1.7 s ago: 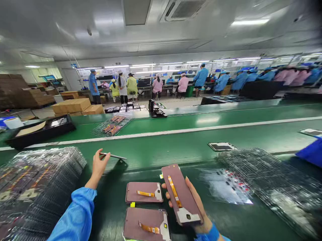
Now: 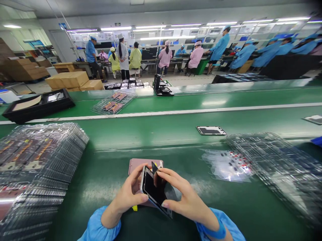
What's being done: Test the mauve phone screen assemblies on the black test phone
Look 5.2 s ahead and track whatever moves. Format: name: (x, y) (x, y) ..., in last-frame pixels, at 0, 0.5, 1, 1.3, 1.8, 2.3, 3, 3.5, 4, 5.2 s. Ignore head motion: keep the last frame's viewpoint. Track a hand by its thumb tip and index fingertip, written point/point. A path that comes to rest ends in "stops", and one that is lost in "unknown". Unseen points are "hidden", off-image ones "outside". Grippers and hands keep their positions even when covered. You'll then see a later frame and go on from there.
mauve phone screen assembly: (161, 185) (156, 186) (157, 187) (156, 187) (156, 186) (158, 186) (154, 182) (151, 173) (156, 160) (115, 134)
black and silver phone frame: (150, 189) (147, 187) (147, 188) (146, 188) (147, 185) (149, 184) (154, 184) (151, 174) (156, 161) (115, 135)
left hand: (147, 198)/(148, 166) (150, 199)/(148, 165) (149, 200)/(147, 166) (150, 199)/(148, 166) (151, 202)/(149, 166) (150, 205)/(149, 167) (138, 169)/(146, 167) (139, 168)/(150, 169) (153, 184)/(145, 192) (116, 126)/(111, 121)
right hand: (162, 205)/(156, 174) (155, 207)/(153, 177) (156, 209)/(152, 177) (155, 208)/(152, 178) (155, 210)/(152, 179) (157, 210)/(152, 179) (162, 194)/(160, 164) (164, 180)/(160, 189) (170, 173)/(160, 170) (141, 211)/(140, 193)

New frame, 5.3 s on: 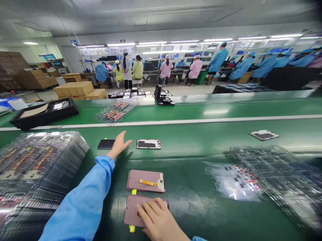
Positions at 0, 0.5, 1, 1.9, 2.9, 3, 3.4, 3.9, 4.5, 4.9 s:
mauve phone screen assembly: (142, 211) (163, 201) (186, 189) (157, 201) (154, 203) (154, 203) (155, 203) (155, 204) (144, 198) (154, 180)
black and silver phone frame: (148, 144) (137, 143) (141, 184) (145, 198) (144, 201) (144, 201) (145, 201) (145, 200) (144, 200) (154, 181)
left hand: (130, 138)/(126, 131) (134, 144)/(128, 134) (126, 181)/(128, 162) (149, 216)/(146, 177) (152, 219)/(148, 178) (152, 219)/(148, 177) (153, 221)/(149, 179) (151, 226)/(148, 180) (130, 179)/(137, 176) (151, 205)/(150, 211)
right hand: (139, 224)/(137, 208) (175, 195)/(169, 183) (190, 183)/(177, 172) (156, 221)/(154, 190) (154, 226)/(151, 194) (154, 226)/(151, 194) (155, 227)/(152, 195) (153, 234)/(152, 195) (159, 204)/(150, 209) (167, 194)/(160, 194)

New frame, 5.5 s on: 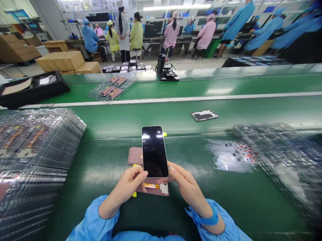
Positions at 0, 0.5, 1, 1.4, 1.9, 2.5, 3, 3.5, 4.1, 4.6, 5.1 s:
mauve phone screen assembly: (154, 152) (154, 151) (137, 144) (121, 128) (88, 134) stops
black and silver phone frame: (154, 153) (154, 153) (137, 145) (121, 130) (88, 136) (88, 136) (88, 136) (88, 136) (88, 136) (88, 136) hidden
mauve phone screen assembly: hidden hidden hidden outside outside outside (155, 185) (158, 192) (157, 194) (147, 173) (143, 170)
clear protective film: hidden hidden hidden hidden hidden hidden hidden hidden (157, 180) (173, 213) (235, 149)
left hand: (149, 171)/(142, 180) (151, 175)/(148, 184) (129, 127)/(133, 125) (115, 118)/(112, 115) outside (10, 211)/(21, 200) (151, 179)/(155, 168) (157, 180)/(160, 170) (156, 177)/(159, 168) (147, 151)/(147, 153) (139, 152)/(139, 149)
right hand: (169, 168)/(159, 161) (165, 172)/(159, 163) (154, 177)/(150, 165) (145, 194)/(141, 182) unknown

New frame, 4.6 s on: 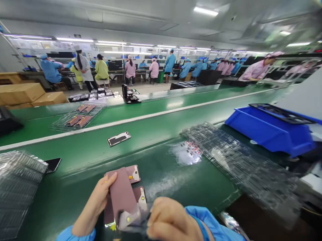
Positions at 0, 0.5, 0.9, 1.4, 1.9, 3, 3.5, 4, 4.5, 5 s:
black and silver phone frame: (119, 139) (119, 139) (119, 139) (119, 139) (86, 146) (101, 215) (94, 210) (94, 210) (99, 209) (102, 207)
mauve phone screen assembly: (123, 197) (118, 196) (130, 191) (150, 175) (151, 174) (132, 195) (128, 202) stops
clear protective film: (137, 220) (188, 150) (184, 156) hidden hidden hidden hidden hidden hidden hidden
left hand: (120, 174)/(122, 176) (112, 178)/(114, 174) (119, 171)/(123, 171) (116, 147)/(114, 144) (89, 151)/(83, 147) (112, 223)/(113, 180) (123, 225)/(116, 181) (123, 226)/(116, 181) (123, 224)/(117, 180) (125, 223)/(119, 180)
right hand: outside (189, 140)/(191, 139) (171, 148)/(172, 150) (153, 160)/(138, 171) (152, 159)/(140, 170) (138, 215)/(130, 187) (130, 224)/(124, 197) unknown

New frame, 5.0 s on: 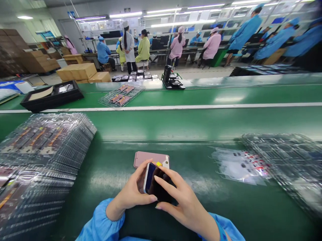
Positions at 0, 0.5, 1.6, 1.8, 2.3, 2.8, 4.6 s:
black and silver phone frame: (149, 182) (151, 181) (150, 171) (158, 159) (161, 155) (156, 162) (102, 129)
mauve phone screen assembly: (160, 185) (163, 184) (151, 169) (158, 157) (161, 153) (155, 160) (102, 127)
left hand: (157, 200)/(153, 160) (156, 205)/(152, 162) (134, 152)/(145, 151) (152, 173)/(158, 173) (158, 179)/(151, 188) (149, 156)/(154, 155) (96, 203)/(99, 190)
right hand: (159, 203)/(155, 177) (160, 204)/(155, 179) (168, 181)/(158, 181) (172, 173)/(164, 171) (176, 171)/(167, 167) (170, 173)/(163, 170) (164, 185)/(155, 181)

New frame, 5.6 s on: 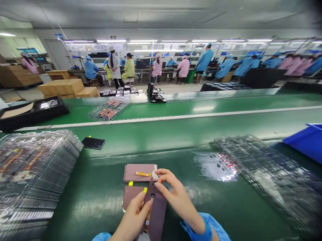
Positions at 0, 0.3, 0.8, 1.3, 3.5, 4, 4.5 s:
mauve phone screen assembly: (154, 211) (156, 215) (154, 211) (141, 189) (122, 220) stops
mauve phone screen assembly: hidden hidden hidden hidden outside outside (152, 204)
left hand: (155, 200)/(159, 196) (157, 202)/(160, 197) (147, 190)/(153, 195) (132, 171)/(132, 175) unknown
right hand: (157, 181)/(158, 187) (158, 185)/(153, 187) (154, 209)/(146, 208) unknown

